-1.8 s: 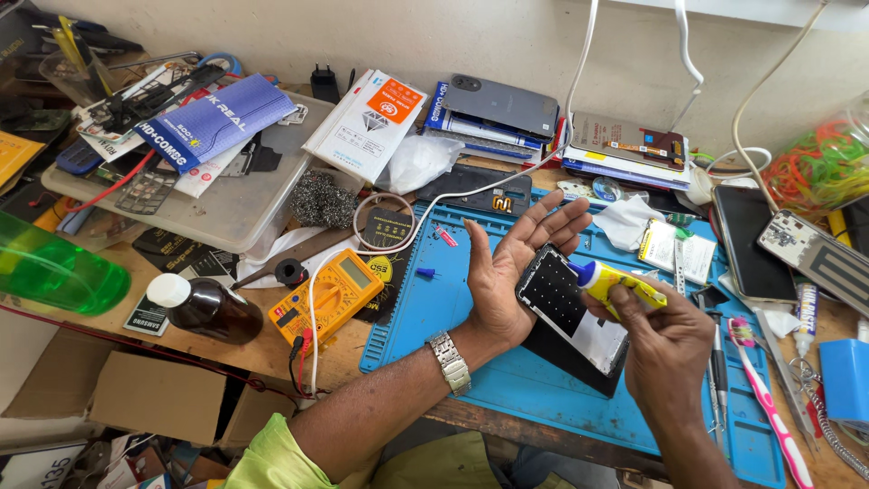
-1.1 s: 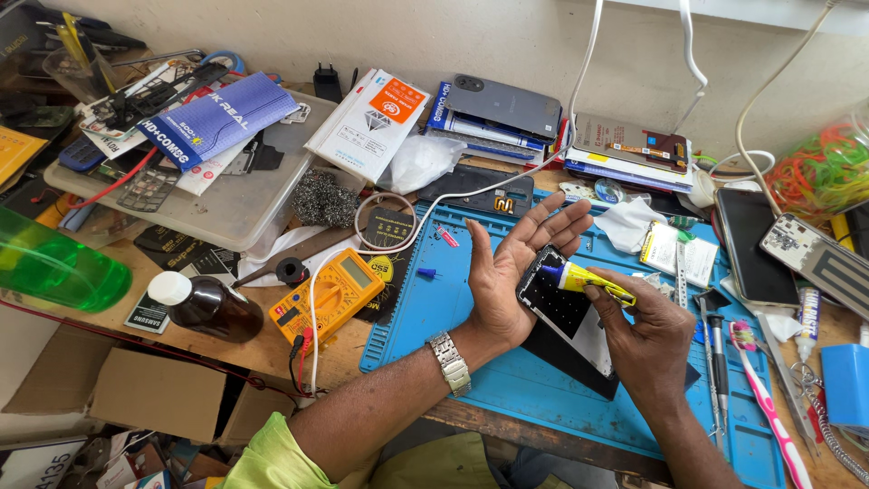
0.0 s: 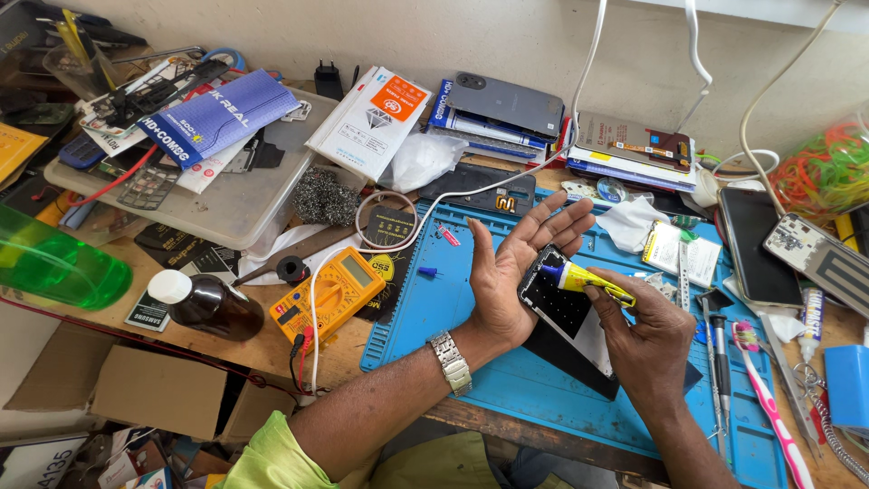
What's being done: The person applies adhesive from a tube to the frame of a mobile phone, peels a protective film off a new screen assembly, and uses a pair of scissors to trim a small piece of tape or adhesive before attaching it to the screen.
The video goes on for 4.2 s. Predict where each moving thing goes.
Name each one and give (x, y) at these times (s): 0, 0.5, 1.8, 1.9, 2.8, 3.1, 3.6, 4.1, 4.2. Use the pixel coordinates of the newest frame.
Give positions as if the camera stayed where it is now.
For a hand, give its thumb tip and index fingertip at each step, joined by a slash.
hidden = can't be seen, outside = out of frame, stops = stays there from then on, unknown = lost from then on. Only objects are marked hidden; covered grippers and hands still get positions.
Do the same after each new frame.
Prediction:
yellow adhesive tube: (591, 281) (591, 281) (587, 277) (587, 276) (641, 280) (651, 275) (494, 321) (420, 318) (417, 320)
black and silver phone frame: (573, 310) (575, 310) (578, 311) (579, 310) (584, 308) (572, 331) stops
left hand: (466, 216)/(566, 194) (465, 217)/(566, 194) (462, 218)/(561, 194) (462, 219)/(561, 195) (459, 204)/(534, 206) (498, 193)/(527, 202) (506, 326)/(531, 302) (427, 312)/(444, 304) (418, 314)/(438, 308)
right hand: (589, 292)/(593, 268) (588, 291)/(594, 267) (587, 288)/(592, 264) (587, 289)/(592, 266) (642, 285)/(641, 267) (651, 281)/(647, 265) (539, 341)/(527, 333) (624, 327)/(623, 311) (531, 294)/(526, 280)

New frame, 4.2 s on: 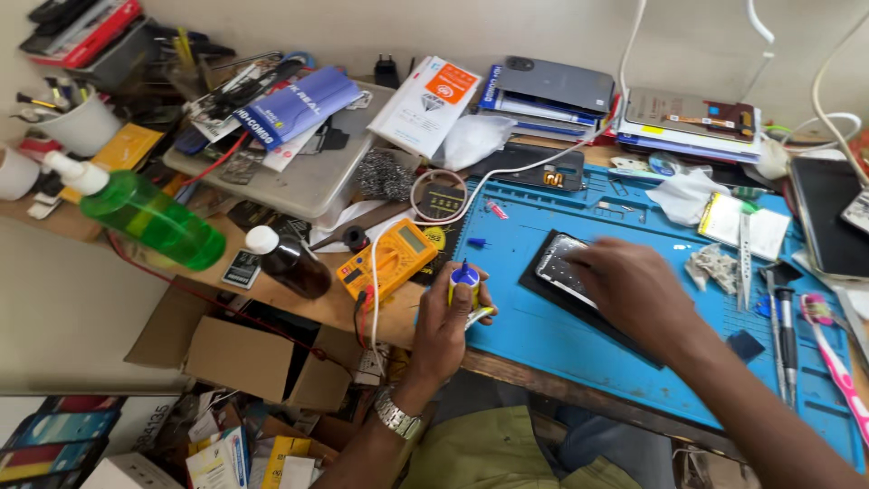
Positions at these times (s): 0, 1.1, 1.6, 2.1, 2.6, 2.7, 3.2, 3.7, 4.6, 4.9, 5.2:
yellow adhesive tube: (464, 289) (486, 290) (488, 290) (488, 290) (488, 291) (488, 291) (489, 291) (492, 293) (491, 293) (490, 292) (499, 296)
small blue tube cap: (477, 242) (511, 243) (512, 246) (513, 245) (514, 246) (514, 246) (514, 246) (513, 250) (519, 250) (519, 251) (520, 281)
left hand: (465, 281)/(484, 280) (496, 289)/(507, 286) (500, 289)/(510, 284) (500, 291)/(511, 283) (499, 292)/(509, 288) (501, 292)/(509, 288) (502, 292)/(509, 290) (507, 292)/(509, 287) (504, 293)/(511, 287) (502, 293)/(510, 290) (525, 300)/(516, 285)
right hand: (578, 271)/(574, 258) (524, 244)/(517, 236) (524, 250)/(519, 241) (524, 249)/(520, 239) (525, 250)/(520, 241) (525, 249)/(520, 240) (526, 251)/(519, 239) (522, 257)/(515, 236) (531, 255)/(524, 236) (531, 257)/(521, 238) (531, 284)/(531, 266)

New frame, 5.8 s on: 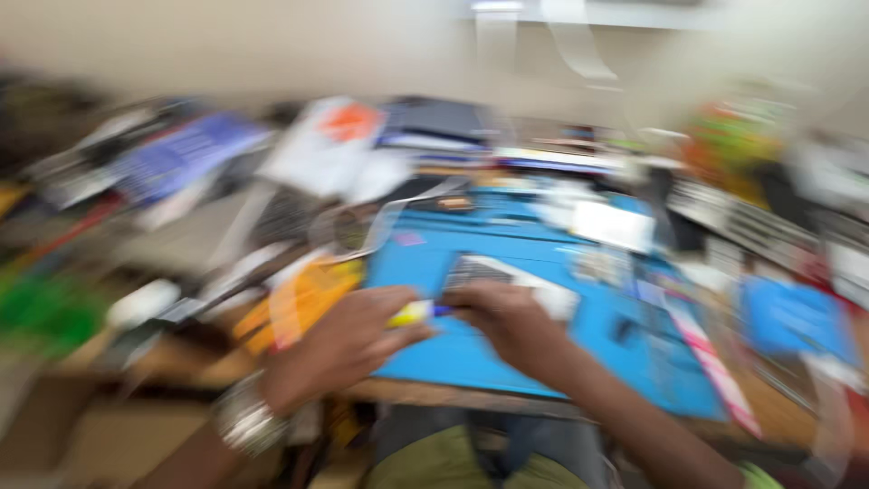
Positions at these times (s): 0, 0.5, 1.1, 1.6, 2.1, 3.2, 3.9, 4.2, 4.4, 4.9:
yellow adhesive tube: (411, 314) (364, 232) (355, 229) (344, 226) stops
small blue tube cap: (441, 310) (384, 229) (380, 221) (376, 212) stops
phone screen assembly with orange flex cable: (559, 137) (559, 137) (559, 137) (559, 137) (542, 137) (520, 209) (508, 197) stops
left hand: (423, 335)/(411, 320) (372, 245)/(358, 230) (386, 248)/(368, 209) (457, 153)/(460, 157) (484, 170)/(483, 162) (512, 180)/(563, 185) (498, 186)/(542, 191) (497, 189)/(537, 191) (496, 189)/(535, 189) (498, 192)/(530, 188)
right hand: (457, 317)/(445, 301) (602, 251)/(589, 215) (737, 209)/(742, 192) (553, 173)/(561, 118) (567, 187)/(562, 127) (591, 231)/(583, 178) (518, 270)/(524, 254) stops

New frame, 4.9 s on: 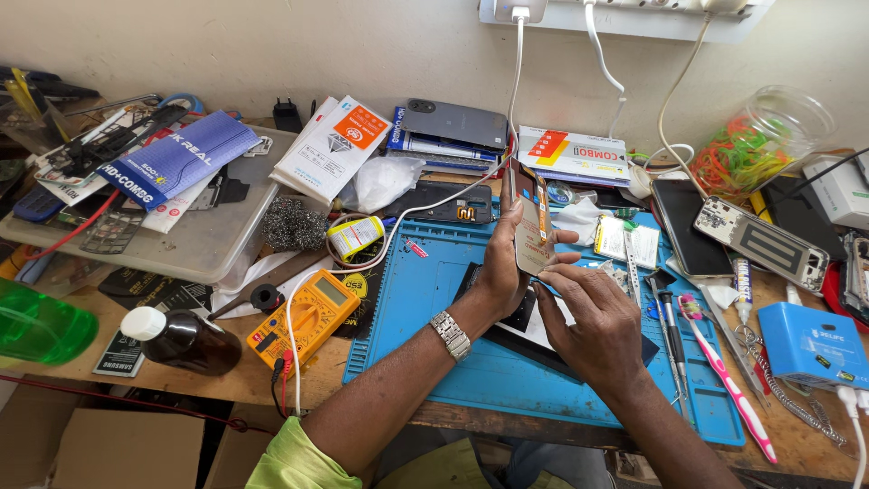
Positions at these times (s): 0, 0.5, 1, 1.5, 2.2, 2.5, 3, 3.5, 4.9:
phone screen assembly with orange flex cable: (530, 217) (526, 220) (524, 222) (545, 227) (555, 256) (555, 257) (555, 247) (559, 255) (562, 262)
red protective film: hidden hidden hidden (545, 176) (559, 204) (562, 202) (568, 198) (567, 209) (601, 211)
left hand: (512, 203)/(544, 199) (509, 208)/(507, 181) (509, 211)/(504, 183) (520, 217)/(561, 216) (536, 235)/(567, 231) (549, 236)/(566, 206) (532, 219)/(583, 220) (539, 225)/(587, 217) (542, 227)/(590, 229)
right hand: (537, 290)/(544, 274) (537, 291)/(547, 278) (545, 292)/(550, 277) (568, 259)/(571, 243) (563, 248)/(571, 224) (569, 234)/(576, 228) (645, 210)/(641, 212) (657, 251)/(650, 244) (628, 205)/(636, 201)

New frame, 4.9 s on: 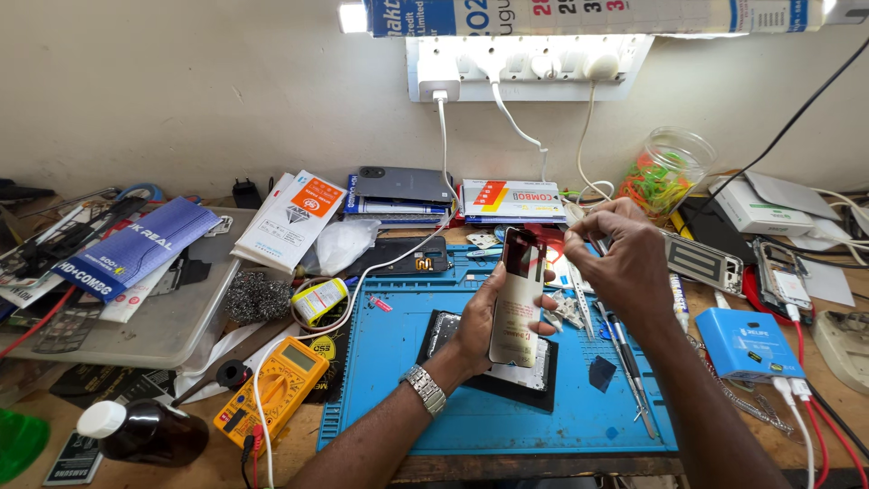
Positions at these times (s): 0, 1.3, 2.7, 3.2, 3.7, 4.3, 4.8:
phone screen assembly with orange flex cable: (519, 296) (528, 359) (541, 386) (538, 384) (548, 392) (547, 391) (562, 391)
red protective film: (546, 244) (656, 245) stops
left hand: (498, 265)/(542, 262) (542, 291)/(549, 285) (559, 312)/(554, 260) (553, 307)/(553, 259) (566, 325)/(559, 262) (560, 323)/(550, 258) (570, 334)/(561, 254)
right hand: (569, 236)/(575, 231) (558, 260)/(551, 263) (567, 285)/(570, 272) (558, 309)/(563, 295) (605, 316)/(606, 291) (575, 326)/(575, 312) (597, 363)/(593, 323)

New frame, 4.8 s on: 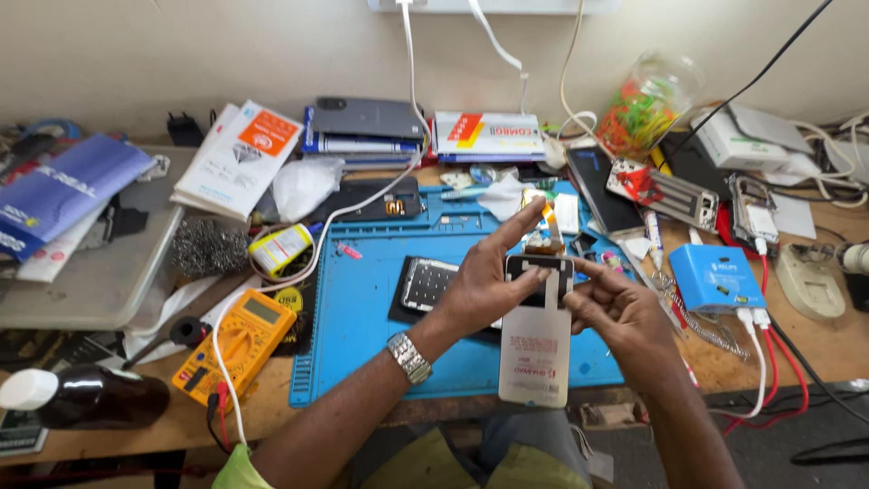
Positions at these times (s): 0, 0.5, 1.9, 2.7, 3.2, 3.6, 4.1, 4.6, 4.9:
phone screen assembly with orange flex cable: (536, 330) (542, 313) (544, 321) (541, 321) (537, 309) (529, 296) (536, 316) (542, 327) (540, 329)
left hand: (547, 275)/(539, 194) (549, 272)/(551, 240) (551, 286)/(553, 271) (548, 279)/(550, 262) (538, 268)/(536, 251) (527, 246)/(529, 241) (543, 278)/(543, 266) (547, 288)/(552, 277) (548, 290)/(553, 279)
right hand: (571, 302)/(568, 263) (577, 276)/(599, 231) (575, 256)/(566, 263) (566, 251)/(560, 248) (547, 284)/(560, 232) (529, 312)/(539, 264) (569, 289)/(569, 269) (568, 295)/(568, 285) (572, 291)/(569, 287)

